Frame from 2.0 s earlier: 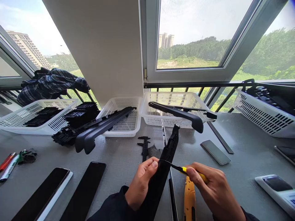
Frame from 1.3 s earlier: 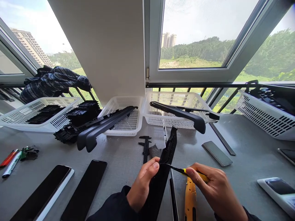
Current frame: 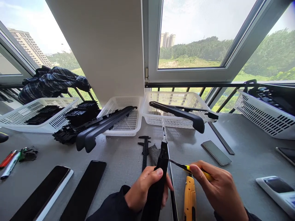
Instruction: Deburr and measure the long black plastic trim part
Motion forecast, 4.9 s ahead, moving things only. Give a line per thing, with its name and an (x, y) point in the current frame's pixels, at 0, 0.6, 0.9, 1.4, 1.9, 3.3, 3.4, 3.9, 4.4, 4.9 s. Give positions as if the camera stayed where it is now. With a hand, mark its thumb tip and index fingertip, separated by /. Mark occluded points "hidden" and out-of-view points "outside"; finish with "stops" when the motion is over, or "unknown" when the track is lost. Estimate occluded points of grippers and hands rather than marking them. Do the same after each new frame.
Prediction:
long black plastic trim part: (156, 193) (157, 193) (158, 193) (160, 195) (159, 195) (155, 190) (156, 190) (151, 189) (154, 191) (151, 188)
yellow and black utility knife: (192, 169) (194, 169) (195, 168) (195, 167) (195, 168) (188, 170) (189, 169) (182, 182) (183, 185) (188, 176)
left hand: (162, 166)/(171, 190) (164, 167)/(171, 192) (164, 167)/(172, 193) (168, 171)/(175, 195) (167, 167)/(173, 191) (153, 156)/(166, 176) (155, 157)/(166, 175) (149, 155)/(151, 162) (154, 159)/(155, 165) (150, 153)/(152, 160)
right hand: (188, 165)/(188, 176) (189, 164)/(190, 173) (191, 165)/(191, 173) (191, 163)/(191, 171) (191, 165)/(190, 171) (183, 169)/(184, 172) (184, 168)/(185, 170) (173, 178)/(181, 188) (174, 180)/(186, 195) (179, 173)/(181, 181)

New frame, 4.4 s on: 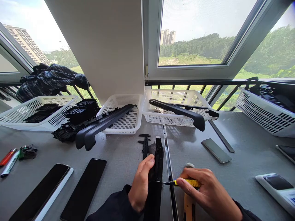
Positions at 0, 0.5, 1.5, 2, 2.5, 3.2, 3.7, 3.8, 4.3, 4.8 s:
long black plastic trim part: (154, 189) (151, 186) (150, 187) (151, 188) (150, 187) (153, 180) (149, 174) (149, 174) (148, 173) (147, 172)
yellow and black utility knife: (183, 183) (188, 174) (179, 183) (177, 182) (177, 184) (183, 174) (177, 183) stops
left hand: (154, 157)/(155, 163) (150, 151)/(152, 158) (146, 152)/(151, 160) (146, 151)/(151, 157) (146, 149)/(149, 164) (148, 151)/(160, 160) (141, 147)/(154, 154) (142, 147)/(155, 154) (140, 147)/(153, 153) (138, 145)/(152, 151)
right hand: (174, 178)/(186, 192) (180, 171)/(182, 179) (176, 182)/(177, 185) (172, 182)/(174, 184) (170, 184)/(175, 188) (177, 172)/(180, 179) (169, 181)/(177, 189) (170, 181)/(177, 189) (172, 179)/(176, 185) (172, 182)/(177, 188)

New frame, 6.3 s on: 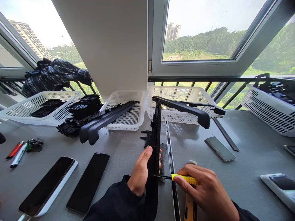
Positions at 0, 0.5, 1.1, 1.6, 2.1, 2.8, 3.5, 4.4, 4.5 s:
long black plastic trim part: (154, 157) (149, 153) (157, 151) (155, 151) (159, 146) (153, 143) (150, 142) (147, 139) (147, 138)
yellow and black utility knife: (180, 178) (179, 182) (179, 183) (180, 181) (186, 168) (186, 172) (184, 176) (187, 169) (186, 167)
left hand: (153, 144)/(160, 153) (146, 140)/(155, 147) (155, 146)/(162, 157) (153, 144)/(161, 154) (159, 149)/(164, 157) (153, 144)/(159, 149) (150, 142)/(156, 147) (155, 145)/(158, 146) (155, 145)/(158, 145)
right hand: (174, 175)/(180, 184) (172, 181)/(179, 187) (172, 180)/(180, 187) (173, 178)/(178, 184) (180, 166)/(183, 173) (179, 169)/(184, 178) (176, 172)/(184, 182) (182, 167)/(185, 175) (183, 166)/(185, 174)

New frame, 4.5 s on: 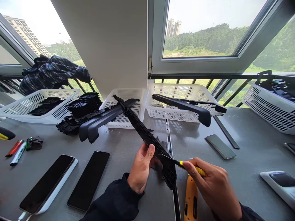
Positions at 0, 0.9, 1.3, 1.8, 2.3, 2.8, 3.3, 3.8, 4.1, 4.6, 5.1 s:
yellow and black utility knife: (187, 165) (186, 171) (187, 171) (185, 172) (187, 173) (181, 177) (182, 177) (179, 179) (176, 179) (173, 179) (174, 187)
left hand: (155, 143)/(158, 143) (153, 141)/(157, 139) (154, 142)/(158, 141) (155, 142)/(157, 143) (152, 140)/(156, 141) (150, 139)/(154, 139) (150, 138)/(154, 140) (148, 138)/(153, 140) (147, 139)/(155, 143) (151, 141)/(157, 142) (146, 137)/(152, 138)
right hand: (183, 163)/(185, 172) (182, 168)/(184, 176) (181, 168)/(183, 176) (181, 170)/(183, 175) (181, 171)/(184, 178) (179, 175)/(185, 179) (181, 174)/(186, 177) (180, 174)/(185, 178) (179, 175)/(184, 180) (173, 175)/(179, 183) (170, 185)/(176, 189)

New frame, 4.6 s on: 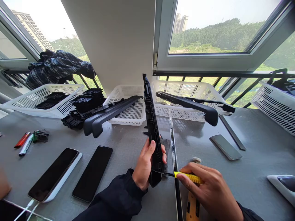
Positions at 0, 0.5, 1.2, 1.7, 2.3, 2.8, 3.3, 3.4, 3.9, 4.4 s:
long black plastic trim part: (153, 129) (149, 129) (161, 127) (165, 135) (164, 134) (160, 131) (165, 137) (167, 142) (167, 157) (183, 178)
yellow and black utility knife: (183, 176) (182, 184) (224, 152) (251, 164) (240, 176) (216, 153) (219, 150) stops
grey rectangular sanding block: (226, 147) (226, 147) (226, 147) (226, 147) (226, 147) (226, 147) (226, 147) (221, 142) (211, 147) (202, 161)
left hand: (155, 138)/(161, 139) (150, 133)/(156, 135) (166, 158)/(168, 139) (176, 161)/(174, 152) (171, 160)/(172, 150) (164, 158)/(167, 143) (165, 173)/(170, 147) (160, 155)/(171, 148) (163, 155)/(173, 144) (189, 185)/(190, 170)
right hand: (177, 173)/(182, 181) (173, 182)/(179, 186) (201, 156)/(197, 152) (198, 152)/(193, 146) (198, 151)/(190, 145) (194, 148)/(189, 132) (207, 145)/(205, 133) (211, 146)/(208, 136) (211, 145)/(200, 142) (200, 150)/(191, 145)

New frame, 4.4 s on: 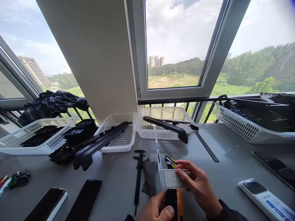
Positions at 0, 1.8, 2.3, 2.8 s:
long black plastic trim part: (171, 203) (162, 212) (161, 209) (162, 215)
grey rectangular sanding block: (176, 179) (168, 195) (172, 186) (171, 192)
left hand: (173, 207)/(177, 193) (158, 193)/(155, 184) (155, 193)/(153, 182) (158, 195)/(153, 184)
right hand: (178, 169)/(174, 165) (172, 185)/(172, 187) (171, 185)/(171, 186) (174, 182)/(173, 185)

